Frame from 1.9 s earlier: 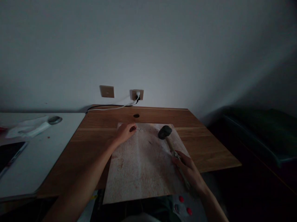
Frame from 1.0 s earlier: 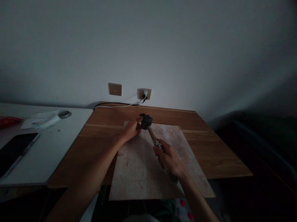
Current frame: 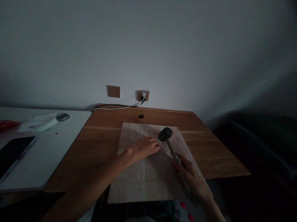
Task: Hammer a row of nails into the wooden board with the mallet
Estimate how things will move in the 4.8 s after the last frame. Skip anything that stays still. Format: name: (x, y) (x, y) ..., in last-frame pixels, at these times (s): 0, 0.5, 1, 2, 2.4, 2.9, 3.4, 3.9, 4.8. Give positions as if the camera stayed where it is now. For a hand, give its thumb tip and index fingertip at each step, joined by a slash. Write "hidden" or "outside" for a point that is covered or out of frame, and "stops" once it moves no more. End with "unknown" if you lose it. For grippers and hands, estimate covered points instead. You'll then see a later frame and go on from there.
black-headed mallet with wooden handle: (174, 154) (174, 154) (168, 153) (162, 154) (155, 163) stops
pale wooden board: (152, 158) (152, 158) (152, 158) (152, 158) (152, 158) (164, 158) (200, 147) (199, 147) (166, 157)
small metal nail: (160, 148) (136, 128) (137, 130) (135, 129) (135, 129) hidden hidden hidden hidden
left hand: (156, 148)/(156, 150) (135, 129)/(137, 129) (135, 132)/(136, 131) (134, 132)/(136, 123) (133, 131)/(132, 123) (141, 148)/(139, 136) (177, 147)/(176, 141) (163, 136)/(166, 136) (144, 126)/(144, 120)
right hand: (173, 159)/(171, 155) (172, 159)/(171, 155) (165, 158)/(164, 158) (158, 154)/(156, 154) (166, 170)/(160, 172) (178, 192)/(175, 174) (221, 175)/(213, 161) (225, 169)/(218, 161) (220, 173)/(215, 166)

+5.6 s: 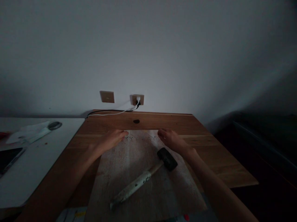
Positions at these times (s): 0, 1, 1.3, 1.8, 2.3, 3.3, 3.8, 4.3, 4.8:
pale wooden board: (144, 171) (144, 171) (144, 171) (144, 171) (144, 171) (110, 165) (106, 165) (125, 168) (142, 171)
right hand: (158, 137)/(157, 138) (148, 137)/(149, 138) (143, 137)/(144, 137) (140, 138)/(138, 135) (148, 138)/(141, 134) (147, 164)/(144, 155) (143, 166)/(141, 157) (163, 164)/(161, 158) (173, 176)/(170, 166)

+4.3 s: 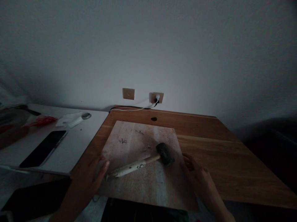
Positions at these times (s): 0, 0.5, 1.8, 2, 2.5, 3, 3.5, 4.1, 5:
black-headed mallet with wooden handle: (144, 162) (144, 162) (195, 178) (201, 180) (193, 181) (185, 162) (200, 179) (191, 182) (211, 183)
pale wooden board: (145, 159) (159, 164) stops
small metal nail: hidden hidden hidden hidden hidden hidden hidden (158, 146) (184, 138)
left hand: (104, 166)/(105, 161) (139, 154)/(139, 148) (155, 148)/(161, 148) (158, 139)/(165, 138) (159, 144)/(165, 146) (158, 141)/(162, 144) (151, 146)/(158, 147) (152, 148)/(157, 149) (180, 140)/(184, 139)
right hand: (183, 162)/(180, 156) (196, 175)/(191, 165) (197, 187)/(190, 184) (203, 190)/(194, 189) (198, 195)/(186, 185) (188, 169)/(179, 163) (203, 194)/(194, 189) (197, 200)/(189, 188) (212, 191)/(208, 185)

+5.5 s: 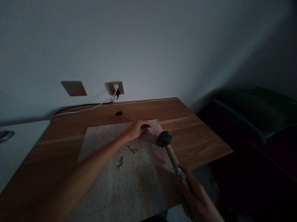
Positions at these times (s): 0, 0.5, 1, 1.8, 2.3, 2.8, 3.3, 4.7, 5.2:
black-headed mallet with wooden handle: (176, 166) (176, 165) (174, 160) (165, 144) (165, 145) (170, 151) (170, 152) (170, 152) (161, 147)
small metal nail: hidden hidden hidden hidden hidden hidden (132, 145) (143, 129) (141, 125)
left hand: (148, 129)/(151, 129) (148, 130)/(151, 130) (147, 129)/(151, 125) (147, 131)/(150, 125) (147, 130)/(151, 124) (136, 143)/(139, 139) (128, 145)/(133, 146) (142, 130)/(143, 131) (141, 131)/(144, 124)
right hand: (175, 176)/(173, 166) (174, 176)/(173, 166) (174, 168)/(171, 160) (164, 150)/(162, 144) (162, 151)/(161, 145) (167, 156)/(165, 150) (169, 156)/(166, 150) (168, 156)/(165, 150) (159, 152)/(157, 146)

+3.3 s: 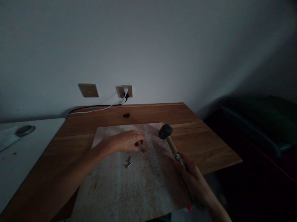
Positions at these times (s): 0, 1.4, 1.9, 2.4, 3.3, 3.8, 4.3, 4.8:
black-headed mallet with wooden handle: (177, 156) (177, 156) (168, 150) (164, 150) (170, 162) (170, 162) (161, 150) (157, 150)
small metal nail: (140, 146) (150, 131) (149, 128) (146, 128) (149, 132) (149, 132) hidden hidden
small metal nail: hidden hidden hidden hidden (148, 151) (142, 130) (142, 128) (139, 130)
left hand: (136, 146)/(141, 147) (149, 133)/(150, 133) (147, 133)/(152, 127) (146, 133)/(151, 127) (143, 154)/(144, 156) (139, 133)/(143, 132) (141, 133)/(144, 128) (140, 135)/(143, 125)
right hand: (176, 159)/(173, 153) (175, 159)/(172, 154) (166, 155)/(164, 149) (162, 155)/(160, 148) (170, 169)/(166, 161) (170, 169)/(168, 160) (160, 155)/(158, 149) (155, 155)/(154, 150)

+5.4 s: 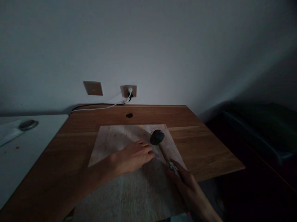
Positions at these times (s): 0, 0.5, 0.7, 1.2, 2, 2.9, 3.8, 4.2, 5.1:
black-headed mallet with wooden handle: (169, 162) (169, 163) (169, 163) (169, 162) (156, 151) (161, 162) (161, 161) (160, 161) (154, 155)
small metal nail: (152, 156) (139, 130) (139, 130) (140, 131) (137, 129) hidden hidden hidden hidden
small metal nail: hidden (133, 149) (133, 149) (133, 149) hidden (135, 147) (132, 132) stops
left hand: (144, 156)/(148, 160) (137, 135)/(140, 134) (137, 133)/(139, 133) (136, 133)/(140, 133) (137, 135)/(140, 128) (129, 149)/(132, 149) (129, 134)/(131, 136) (129, 134)/(132, 136) (131, 134)/(134, 131)
right hand: (169, 169)/(166, 161) (169, 169)/(166, 160) (170, 169)/(166, 160) (169, 169)/(166, 160) (153, 155)/(151, 149) (161, 169)/(160, 160) (160, 169)/(159, 159) (161, 168)/(159, 159) (153, 161)/(152, 153)

